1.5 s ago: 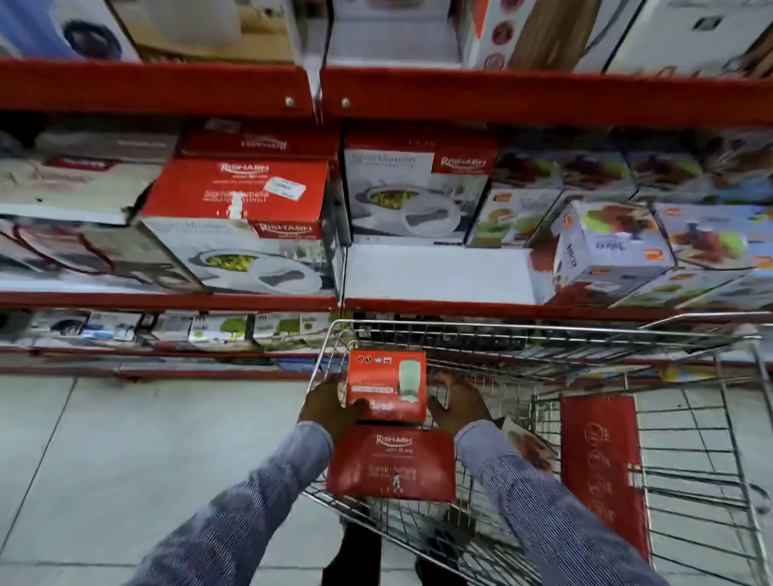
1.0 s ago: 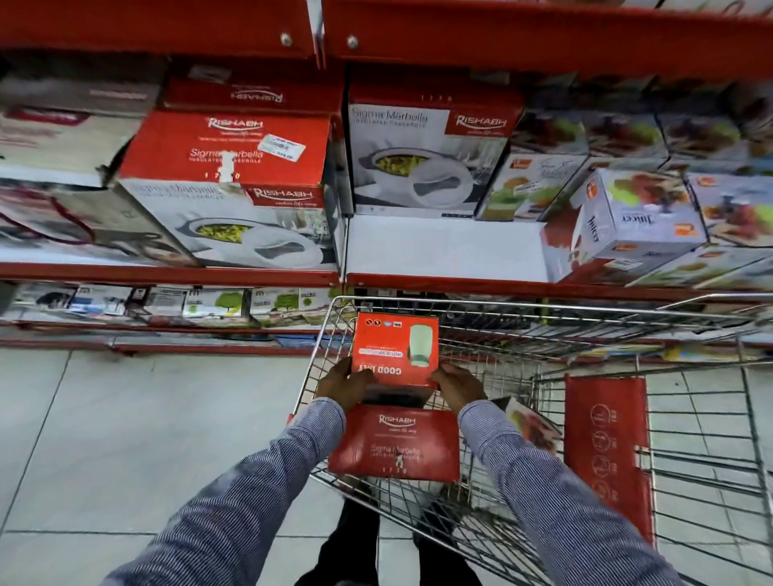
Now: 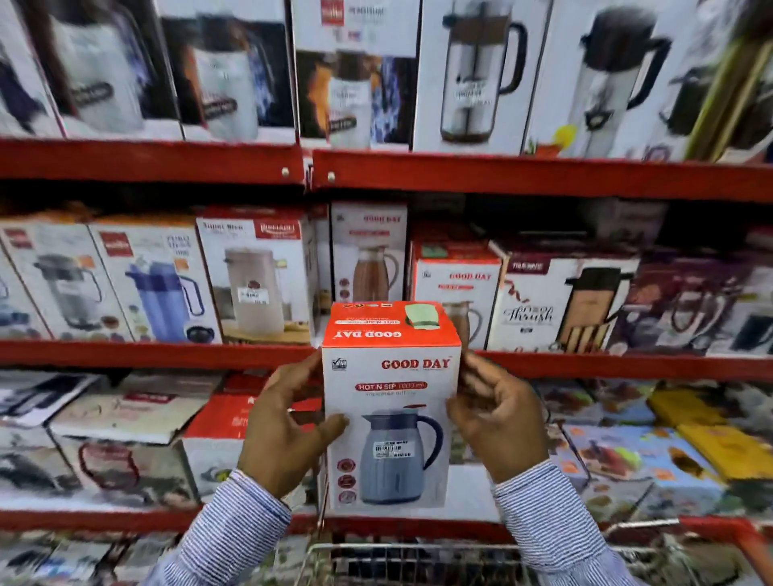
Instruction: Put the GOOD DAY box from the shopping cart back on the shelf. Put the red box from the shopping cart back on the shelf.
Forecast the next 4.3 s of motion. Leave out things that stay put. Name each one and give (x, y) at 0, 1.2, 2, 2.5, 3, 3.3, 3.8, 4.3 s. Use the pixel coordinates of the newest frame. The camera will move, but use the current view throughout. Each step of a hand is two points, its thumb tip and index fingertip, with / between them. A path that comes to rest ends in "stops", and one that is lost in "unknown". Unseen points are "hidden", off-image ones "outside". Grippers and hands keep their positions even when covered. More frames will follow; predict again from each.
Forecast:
white and red GOOD DAY box with blue jug picture: (390, 411) (361, 281) stops
red Rishabh Sigma Marbella casserole box: outside outside outside outside outside outside (393, 566) (401, 459)
left hand: (350, 422)/(328, 355) (321, 279)/(311, 228) (338, 283)/(314, 243) (355, 546)/(360, 470) outside outside (339, 585)/(321, 541) (358, 441)/(340, 425)
right hand: (445, 403)/(450, 351) (404, 268)/(412, 222) (397, 273)/(405, 232) (405, 520)/(422, 464) outside outside (465, 580)/(469, 566) (474, 435)/(475, 434)

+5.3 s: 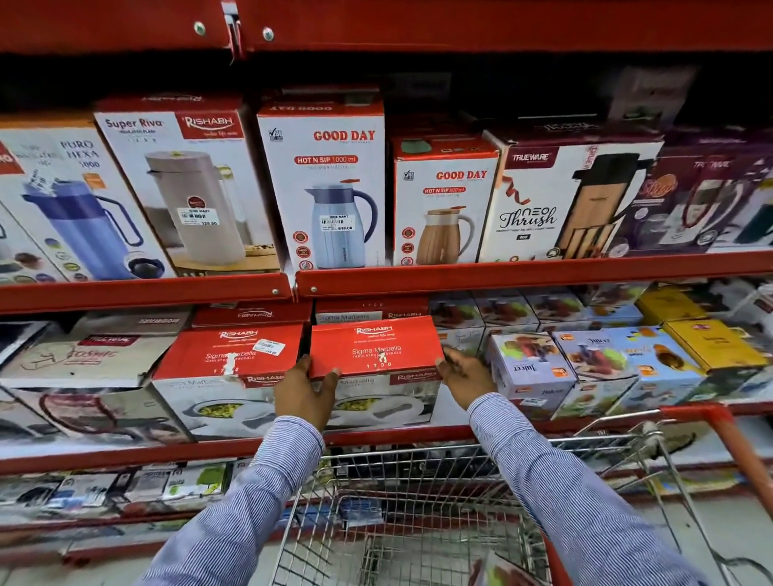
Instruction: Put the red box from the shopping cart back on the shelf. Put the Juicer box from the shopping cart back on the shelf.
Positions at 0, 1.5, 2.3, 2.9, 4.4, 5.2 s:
small lavender Juicer box: (501, 573) (516, 583) (499, 430) (504, 393) (481, 364) (479, 364)
left hand: (335, 366)/(317, 361) (489, 583)/(487, 574) (461, 416)/(451, 423) (473, 398)/(463, 397) (452, 386)/(442, 381) (447, 381)/(443, 379)
right hand: (438, 362)/(434, 351) (542, 569)/(534, 577) (520, 418)/(519, 412) (530, 392)/(525, 382) (476, 390)/(469, 339) (476, 397)/(472, 341)

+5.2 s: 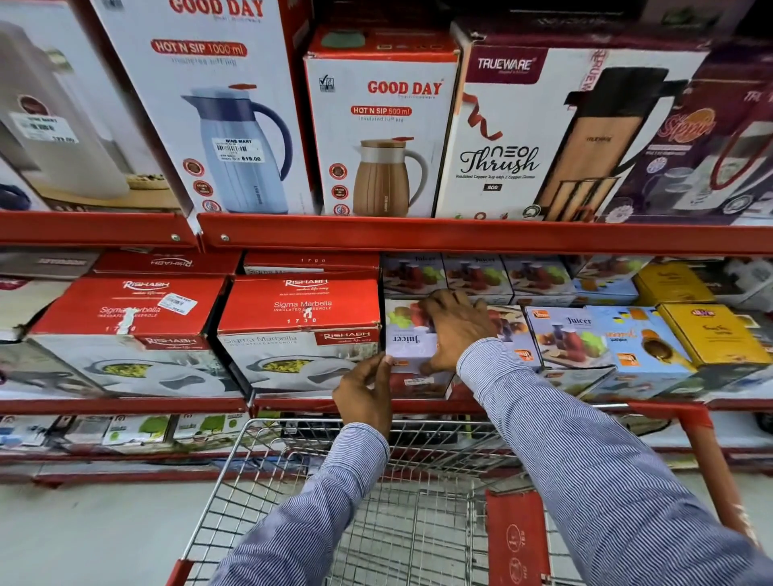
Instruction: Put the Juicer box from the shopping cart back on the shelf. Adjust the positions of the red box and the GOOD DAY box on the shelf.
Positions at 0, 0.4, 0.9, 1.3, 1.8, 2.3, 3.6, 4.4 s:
red Rishabh Sigma Marbella casserole box: (302, 332) (302, 332) (302, 332) (302, 332) (302, 332) (306, 334) (288, 344) (288, 344)
left hand: (386, 358)/(384, 354) (389, 352)/(387, 355) (390, 358)/(387, 360) (390, 363)/(388, 363) (327, 366)/(330, 367) (223, 355)/(216, 347) (159, 307)/(160, 295) (189, 200)/(178, 173)
right hand: (420, 376)/(428, 311) (418, 371)/(430, 310) (422, 318)/(446, 302) (422, 314)/(446, 309) (402, 322)/(415, 298) (361, 342)/(359, 327) (341, 292)/(350, 267) (283, 204)/(305, 175)

